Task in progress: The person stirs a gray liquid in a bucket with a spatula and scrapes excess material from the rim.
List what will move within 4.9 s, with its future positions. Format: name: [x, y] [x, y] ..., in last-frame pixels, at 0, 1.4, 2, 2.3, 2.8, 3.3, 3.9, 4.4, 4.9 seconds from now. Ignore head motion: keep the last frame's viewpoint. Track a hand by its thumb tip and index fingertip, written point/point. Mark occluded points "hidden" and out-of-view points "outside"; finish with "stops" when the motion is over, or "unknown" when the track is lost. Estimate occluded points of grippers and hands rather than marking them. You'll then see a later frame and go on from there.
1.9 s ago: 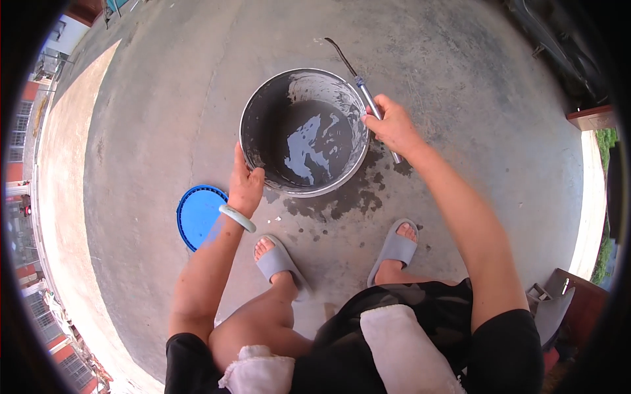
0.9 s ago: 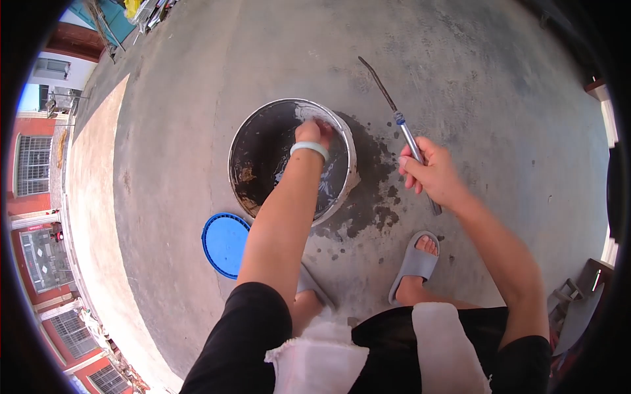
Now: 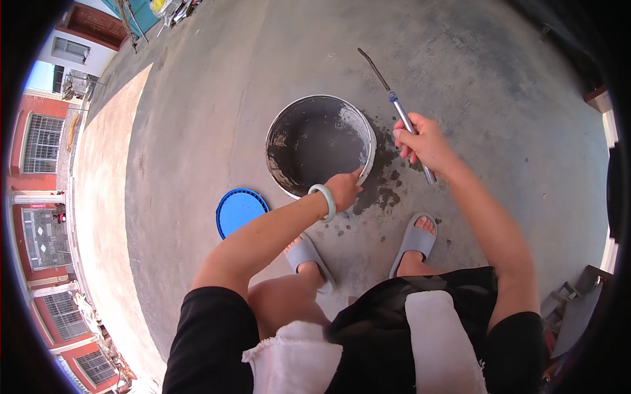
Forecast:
white bucket with gray residue: [320, 148] [335, 165] stops
metal-handled scraper: [395, 101] [297, 190] [288, 180] [291, 176] [310, 170] [299, 184] [305, 173] [312, 188] [302, 188]
left hand: [355, 191]/[359, 172] [286, 166]/[285, 153] stops
right hand: [396, 132]/[396, 132] [295, 214]/[307, 195] [286, 200]/[287, 198] [291, 192]/[291, 192] [309, 180]/[315, 169] [300, 201]/[309, 184] [302, 181]/[308, 176] [325, 203]/[324, 196] [308, 201]/[313, 194]

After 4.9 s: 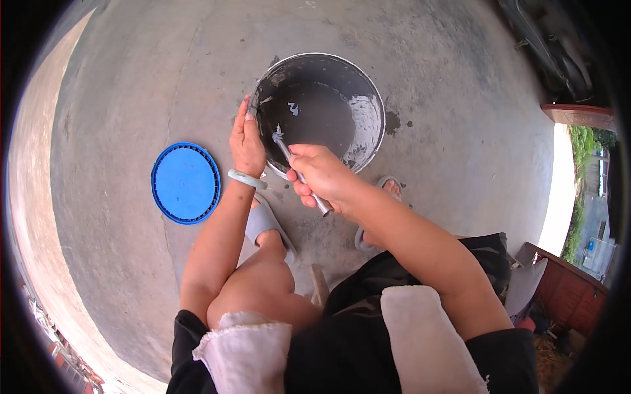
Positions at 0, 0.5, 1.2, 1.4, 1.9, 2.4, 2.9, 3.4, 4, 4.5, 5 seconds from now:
metal-handled scraper: [279, 141] [281, 124] [290, 126] [282, 138] [273, 131] [268, 140] [272, 126] [267, 120] [268, 119] [280, 113] [272, 129]
right hand: [291, 157]/[289, 148] [281, 129]/[282, 133] [292, 129]/[289, 131] [295, 155]/[293, 139] [273, 142]/[274, 129] [272, 156]/[272, 141] [274, 138]/[277, 125] [266, 132]/[268, 122] [265, 119]/[265, 116] [276, 104]/[275, 107] [276, 143]/[278, 131]

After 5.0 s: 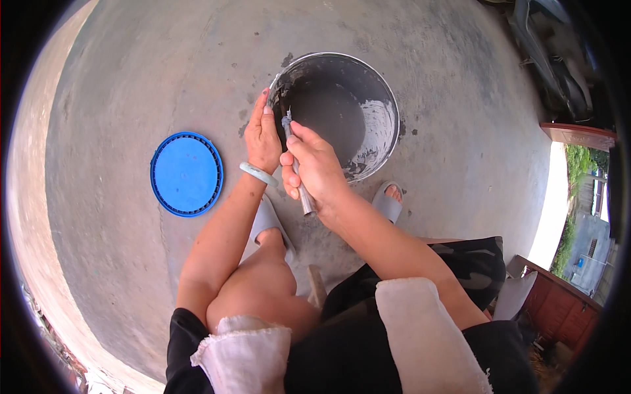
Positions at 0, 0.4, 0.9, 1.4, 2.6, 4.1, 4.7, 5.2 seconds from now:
metal-handled scraper: [287, 125] [293, 107] [287, 112] [289, 108] [295, 99] [402, 116] [405, 109] [394, 87]
left hand: [266, 107]/[269, 92] [265, 108]/[268, 93] [265, 109]/[267, 94] [268, 109]/[267, 93] [269, 109]/[271, 94] [271, 107]/[271, 90] [275, 111]/[272, 91] [268, 127]/[267, 93]
right hand: [292, 139]/[291, 128] [292, 108]/[288, 105] [288, 116]/[284, 112] [291, 113]/[286, 108] [292, 103]/[292, 100] [420, 151]/[413, 133] [423, 142]/[416, 122] [419, 112]/[408, 96]

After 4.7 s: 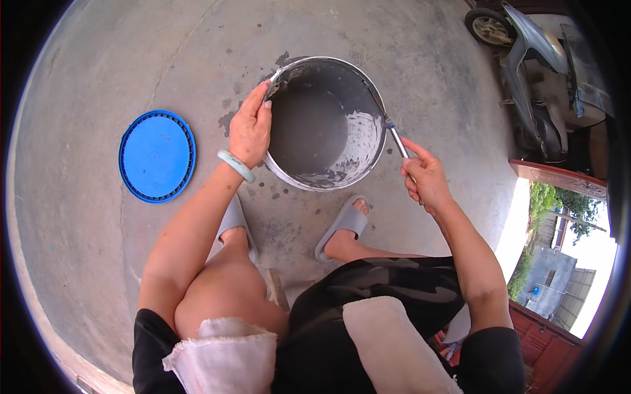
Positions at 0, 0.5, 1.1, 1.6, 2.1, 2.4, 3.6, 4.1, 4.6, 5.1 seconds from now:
metal-handled scraper: [392, 128] [386, 105] [365, 81] [390, 118] [374, 86] [353, 76] [380, 86] [345, 78] [329, 101] [375, 82]
left hand: [266, 106]/[267, 85] [255, 121]/[262, 86] [254, 123]/[259, 86] [256, 122]/[257, 88] [258, 121]/[263, 87] [259, 121]/[261, 87] [266, 116]/[266, 84] stops
right hand: [405, 161]/[400, 142] [405, 133]/[397, 116] [396, 101]/[380, 87] [409, 150]/[400, 132] [401, 106]/[387, 92] [386, 91]/[371, 80] [406, 106]/[394, 93] [374, 91]/[356, 81] [353, 119]/[340, 109] [404, 102]/[391, 90]

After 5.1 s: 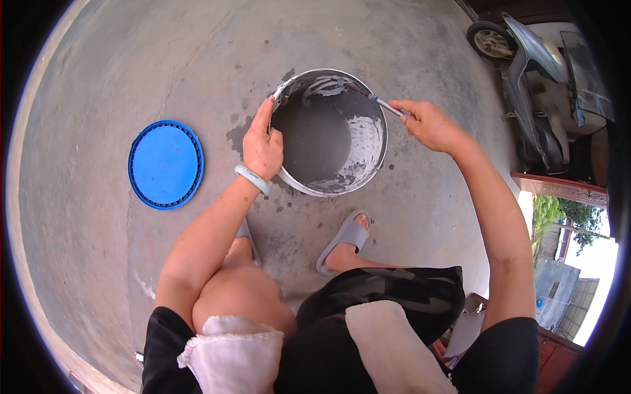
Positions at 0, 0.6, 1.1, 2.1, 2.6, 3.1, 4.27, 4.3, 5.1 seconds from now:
metal-handled scraper: [377, 99] [346, 97] [344, 111] [368, 102] [339, 103] [377, 108] [365, 99] [363, 99] [376, 120]
right hand: [404, 119]/[392, 107] [373, 109]/[358, 99] [375, 130]/[360, 118] [394, 120]/[379, 107] [363, 114]/[351, 109] [403, 130]/[387, 113] [394, 120]/[378, 105] [393, 120]/[376, 105] [403, 149]/[387, 126]

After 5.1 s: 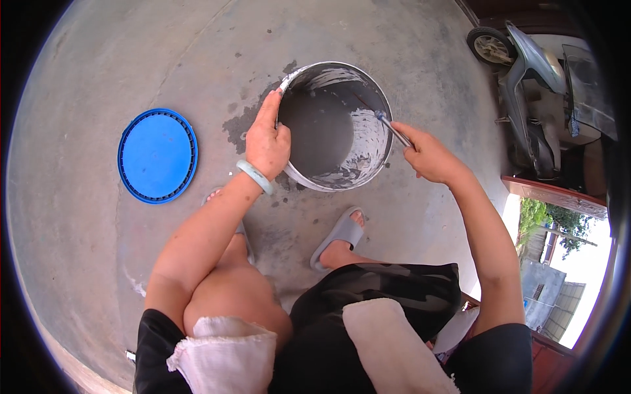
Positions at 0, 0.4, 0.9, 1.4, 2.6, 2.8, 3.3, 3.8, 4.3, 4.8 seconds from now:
metal-handled scraper: [382, 117] [400, 125] [398, 115] [374, 104] [401, 119] [397, 113] [403, 114] [382, 109] [370, 103] [355, 106]
right hand: [407, 149]/[392, 124] [418, 164]/[409, 135] [417, 143]/[407, 123] [396, 124]/[383, 107] [422, 149]/[413, 129] [416, 140]/[405, 123] [425, 142]/[414, 122] [404, 133]/[393, 114] [393, 122]/[382, 110] [376, 125]/[363, 110]

